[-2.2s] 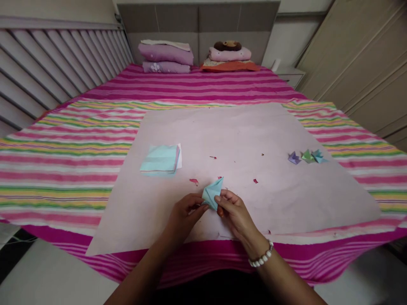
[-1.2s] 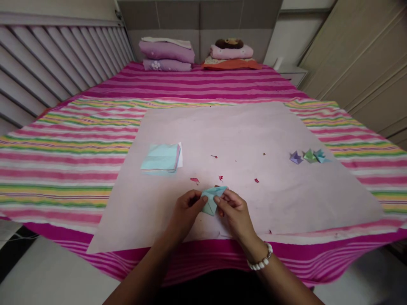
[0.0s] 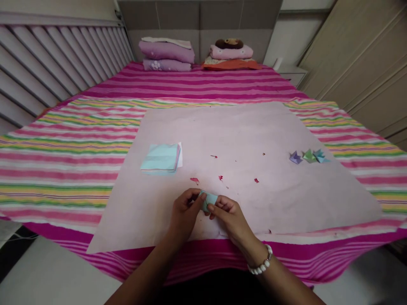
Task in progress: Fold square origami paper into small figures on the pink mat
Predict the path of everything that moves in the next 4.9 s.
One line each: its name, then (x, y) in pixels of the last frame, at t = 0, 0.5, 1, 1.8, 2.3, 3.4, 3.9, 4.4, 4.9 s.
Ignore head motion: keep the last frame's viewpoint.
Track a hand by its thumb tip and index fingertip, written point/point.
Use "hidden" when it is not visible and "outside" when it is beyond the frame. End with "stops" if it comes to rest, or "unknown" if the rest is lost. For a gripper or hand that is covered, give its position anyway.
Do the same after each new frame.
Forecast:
left hand: (206, 195)/(206, 198) (201, 191)/(200, 200) (200, 196)/(201, 181) (203, 207)/(206, 200) (206, 202)/(204, 203) (204, 199)/(204, 194) (206, 202)/(204, 194) (209, 208)/(208, 196) (211, 210)/(211, 198)
right hand: (208, 204)/(210, 208) (208, 204)/(208, 194) (216, 198)/(217, 192) (216, 199)/(212, 196) (214, 202)/(216, 203) (212, 200)/(215, 198) (218, 195)/(214, 194) stops

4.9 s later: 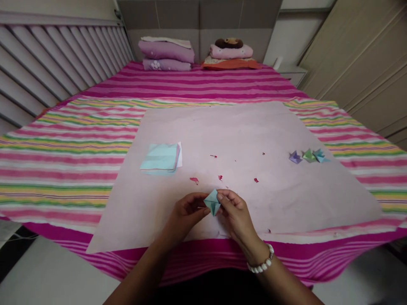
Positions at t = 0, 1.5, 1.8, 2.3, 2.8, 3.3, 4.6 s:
left hand: (211, 209)/(211, 197) (206, 199)/(208, 194) (206, 203)/(206, 192) (200, 195)/(202, 186) (207, 212)/(210, 196) (205, 215)/(208, 214) (208, 203)/(206, 192)
right hand: (217, 194)/(215, 194) (208, 208)/(209, 195) (214, 201)/(211, 192) (213, 196)/(217, 203) (218, 192)/(217, 197) (221, 190)/(218, 194) (215, 198)/(215, 191)

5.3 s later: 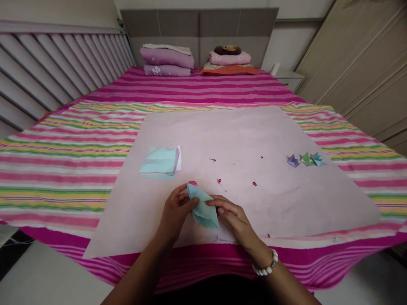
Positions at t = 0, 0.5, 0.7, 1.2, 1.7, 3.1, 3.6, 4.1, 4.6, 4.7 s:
light blue folded origami paper: (203, 206) (201, 204) (202, 204) (201, 204) (202, 199) (208, 198) (206, 205) (207, 200) stops
left hand: (199, 198)/(191, 185) (197, 197)/(190, 184) (196, 198)/(191, 184) (196, 196)/(190, 185) (199, 198)/(195, 187) (202, 202)/(206, 202) (198, 198)/(202, 198) (204, 205)/(204, 206) (203, 203)/(202, 204) (202, 201)/(202, 198)
right hand: (218, 208)/(207, 206) (209, 224)/(208, 216) (208, 227)/(210, 214) (215, 214)/(212, 209) (211, 205)/(217, 204) (213, 201)/(213, 206) (204, 215)/(202, 210) (209, 205)/(210, 207) stops

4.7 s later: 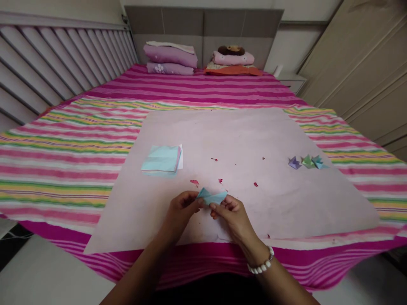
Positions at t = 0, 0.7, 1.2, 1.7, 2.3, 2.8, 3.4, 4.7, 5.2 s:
light blue folded origami paper: (212, 197) (212, 205) (212, 201) (213, 209) (231, 211) (228, 214) (224, 212) (217, 219) (216, 217)
left hand: (204, 199)/(204, 197) (203, 204)/(202, 189) (211, 202)/(208, 211) (212, 201)/(204, 215) (221, 196)/(221, 200) (215, 193)/(218, 195) (211, 199)/(215, 194) (209, 204)/(210, 201) (209, 202)/(210, 203)
right hand: (210, 204)/(212, 205) (225, 206)/(217, 202) (216, 206)/(214, 205) (220, 215)/(217, 213) (237, 213)/(235, 207) (233, 213)/(230, 207) (229, 212)/(225, 204) (221, 215)/(217, 206) (221, 209)/(216, 205)

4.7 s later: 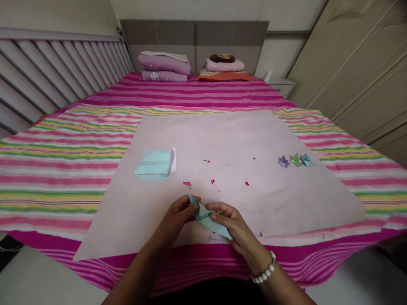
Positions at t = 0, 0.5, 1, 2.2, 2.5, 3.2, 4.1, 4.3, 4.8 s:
light blue folded origami paper: (207, 219) (206, 217) (207, 208) (195, 201) (195, 203) (193, 197) (192, 193) (192, 196) (196, 193)
left hand: (199, 204)/(201, 201) (199, 202)/(201, 203) (192, 196)/(201, 202) (191, 199)/(191, 197) (191, 199)/(193, 199) (194, 205)/(195, 200) (184, 189)/(192, 193) (190, 198)/(192, 196) (199, 207)/(200, 200)
right hand: (210, 215)/(208, 206) (210, 208)/(207, 205) (213, 199)/(213, 205) (202, 218)/(208, 188) (200, 221)/(200, 199) (200, 218)/(198, 199) (203, 215)/(201, 204) (199, 219)/(197, 211) (206, 205)/(210, 203)

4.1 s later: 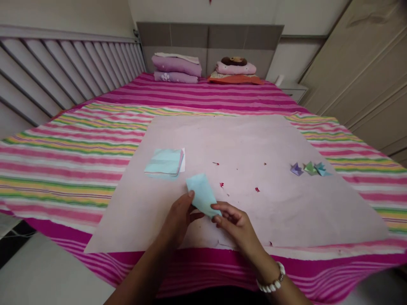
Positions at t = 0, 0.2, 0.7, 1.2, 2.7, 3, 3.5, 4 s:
light blue folded origami paper: (203, 195) (203, 198) (207, 195) (213, 206) (211, 213) (215, 205) (211, 211) (209, 212)
left hand: (195, 190)/(202, 194) (201, 200)/(203, 198) (210, 210)/(210, 202) (211, 208)/(210, 213) (205, 202)/(205, 208) (210, 212)/(208, 212) (207, 201)/(206, 212) (199, 196)/(205, 211)
right hand: (214, 218)/(212, 207) (209, 222)/(207, 214) (217, 208)/(220, 206) (217, 208)/(216, 207) (215, 213)/(214, 216) (217, 206)/(217, 211) (217, 210)/(215, 202) (217, 213)/(213, 208)

